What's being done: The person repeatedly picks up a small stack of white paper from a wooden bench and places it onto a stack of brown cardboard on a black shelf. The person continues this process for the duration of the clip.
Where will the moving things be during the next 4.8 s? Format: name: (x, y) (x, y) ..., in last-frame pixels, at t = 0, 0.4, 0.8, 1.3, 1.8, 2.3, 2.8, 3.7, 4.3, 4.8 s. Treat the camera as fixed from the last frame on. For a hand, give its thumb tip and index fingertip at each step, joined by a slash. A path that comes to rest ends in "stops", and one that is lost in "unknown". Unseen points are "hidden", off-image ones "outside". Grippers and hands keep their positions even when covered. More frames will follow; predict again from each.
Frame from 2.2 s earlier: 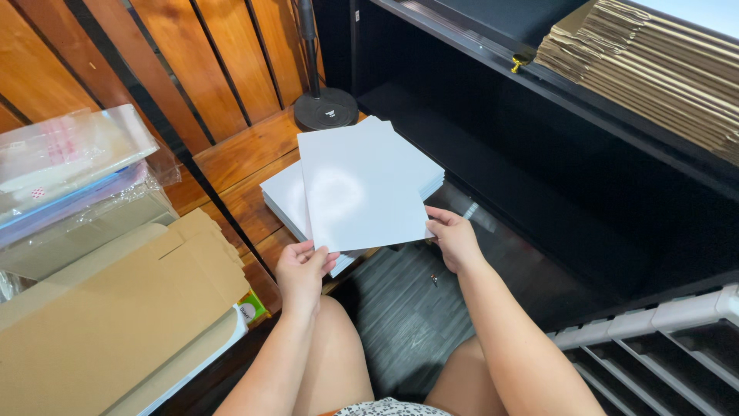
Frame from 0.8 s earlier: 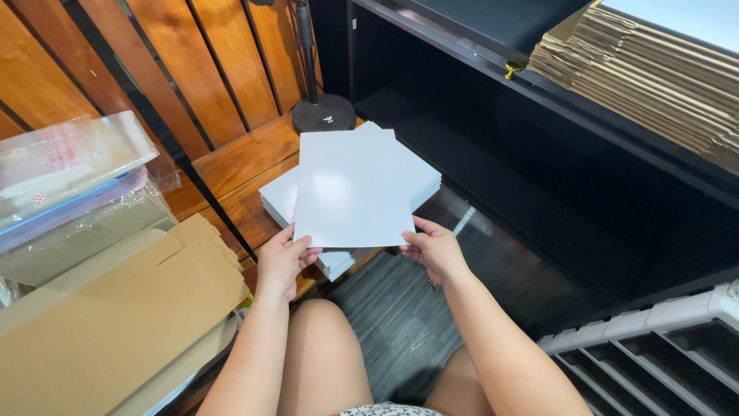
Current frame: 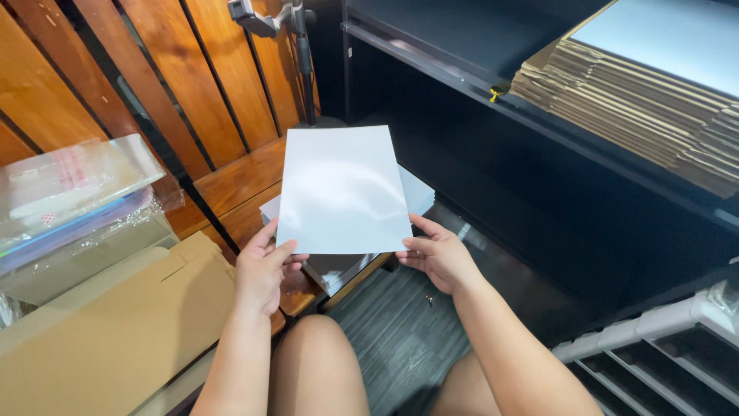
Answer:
glossy white paper sheet: (342, 187) (376, 125) (470, 44) (650, 9) (688, 12) (692, 17) (681, 33) stops
left hand: (294, 244)/(277, 220) (312, 185)/(296, 150) (391, 90)/(378, 56) (572, 23)/(581, 2) (633, 7)/outside (636, 18)/outside (611, 26)/(602, 13) (588, 37)/(598, 31) (585, 41)/(596, 35) (579, 60)/(598, 32)
right hand: (403, 242)/(407, 216) (459, 194)/(464, 158) (582, 131)/(595, 86) outside outside outside outside outside outside outside

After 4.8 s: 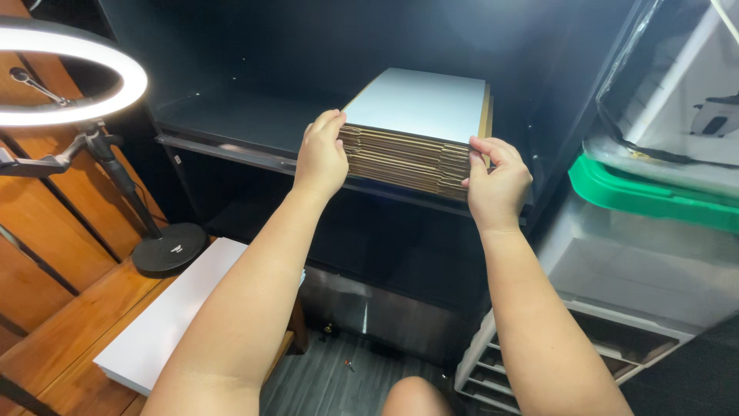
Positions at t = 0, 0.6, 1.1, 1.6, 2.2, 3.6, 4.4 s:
glossy white paper sheet: (420, 102) (402, 104) stops
left hand: (338, 140)/(343, 118) (334, 183)/(323, 147) (211, 348)/(202, 334) (206, 372)/(200, 358) (217, 380)/(195, 359) (178, 348)/(160, 343) (133, 356)/(98, 356)
right hand: (476, 155)/(473, 139) (463, 170)/(479, 144) (392, 237)/(390, 232) (258, 337)/(258, 320) (227, 357)/(229, 330) stops

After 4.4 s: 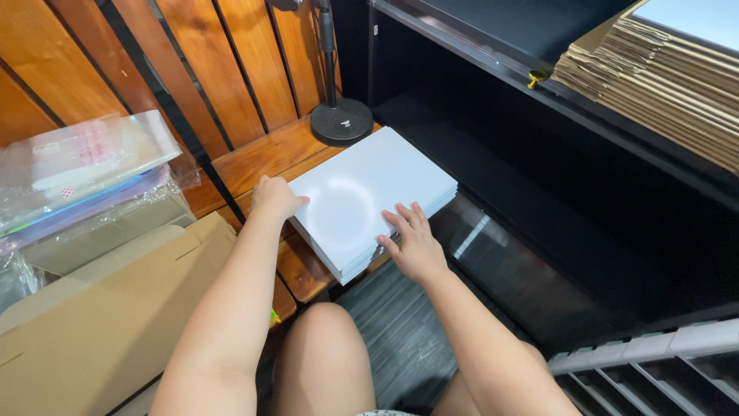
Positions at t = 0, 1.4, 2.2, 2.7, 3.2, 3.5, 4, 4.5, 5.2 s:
glossy white paper sheet: (371, 192) (371, 192) (367, 191) (367, 191) (365, 191) (366, 189) (365, 190) (372, 200) (389, 200)
left hand: (309, 202)/(284, 190) (275, 200)/(279, 192) (274, 182)/(269, 186) (307, 215)/(296, 221) (339, 248)/(330, 237) (338, 254)/(333, 246) (332, 247)/(332, 241) (301, 229)/(284, 224) (320, 237)/(315, 227)
right hand: (377, 236)/(384, 215) (376, 237)/(385, 216) (378, 237)/(385, 214) (378, 236)/(386, 214) (357, 257)/(356, 266) (340, 250)/(336, 263) (343, 253)/(343, 266) (393, 272)/(395, 279) (425, 265)/(431, 250)

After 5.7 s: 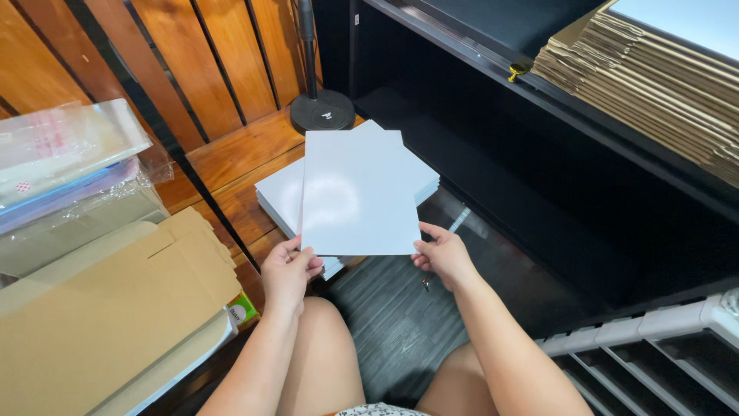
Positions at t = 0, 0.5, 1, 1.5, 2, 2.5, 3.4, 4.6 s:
glossy white paper sheet: (358, 191) (355, 189) (349, 186) (349, 188) (349, 187) (349, 172) outside outside
left hand: (309, 250)/(300, 239) (312, 242)/(299, 230) (302, 234)/(288, 216) (303, 237)/(288, 222) (304, 236)/(290, 219) (294, 219)/(281, 199) (464, 9)/outside outside
right hand: (415, 242)/(419, 226) (415, 232)/(418, 221) (404, 228)/(406, 220) (400, 235)/(405, 225) (403, 234)/(405, 220) (411, 219)/(416, 202) (700, 84)/(720, 47) outside

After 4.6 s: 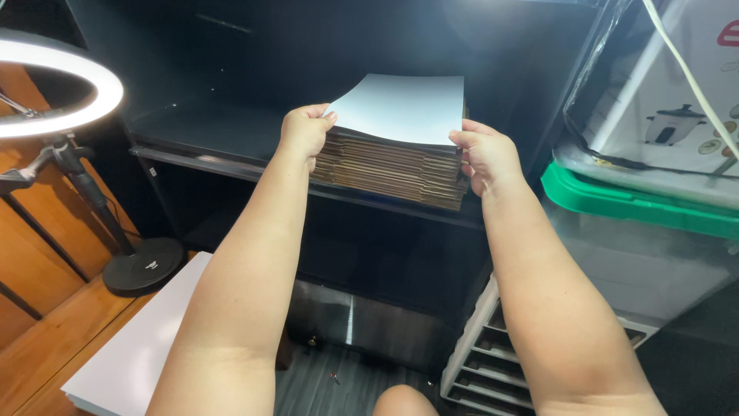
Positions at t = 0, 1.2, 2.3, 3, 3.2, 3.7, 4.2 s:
glossy white paper sheet: (402, 106) (406, 112) (405, 111) (405, 111) (405, 112) (405, 113) (291, 151)
left hand: (337, 114)/(331, 108) (332, 125)/(333, 121) (332, 136)/(332, 121) (332, 131)/(337, 124) (331, 133)/(336, 127) (323, 135)/(331, 129) (283, 264)/(281, 250)
right hand: (445, 137)/(455, 122) (442, 142)/(448, 133) (444, 149)/(455, 140) (445, 152)/(454, 144) (445, 152)/(455, 146) (450, 156)/(453, 148) (409, 206)/(413, 204)

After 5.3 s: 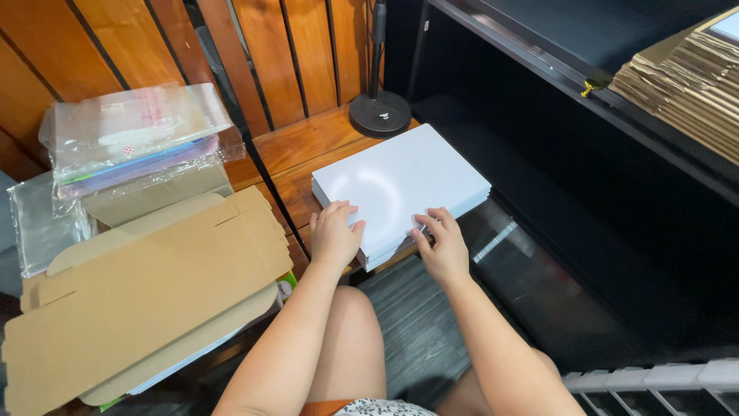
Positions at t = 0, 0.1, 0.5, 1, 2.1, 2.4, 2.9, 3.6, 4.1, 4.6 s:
glossy white paper sheet: (402, 184) (402, 184) (402, 184) (402, 184) (407, 182) (407, 182) (403, 180) (401, 177) (408, 181) (417, 187)
left hand: (363, 224)/(356, 211) (363, 222)/(356, 211) (366, 218)/(357, 211) (342, 179)/(344, 181) (345, 171)/(314, 163) (346, 180)/(330, 188) (363, 231)/(355, 225) (370, 228)/(365, 234) (397, 237)/(392, 238) (351, 207)/(332, 196)
right hand: (413, 230)/(416, 218) (412, 231)/(415, 219) (411, 231)/(415, 221) (413, 231)/(417, 222) (413, 231)/(418, 221) (413, 229)/(418, 220) (388, 249)/(388, 252) (448, 207)/(446, 207) (414, 230)/(427, 219) (435, 244)/(448, 216)

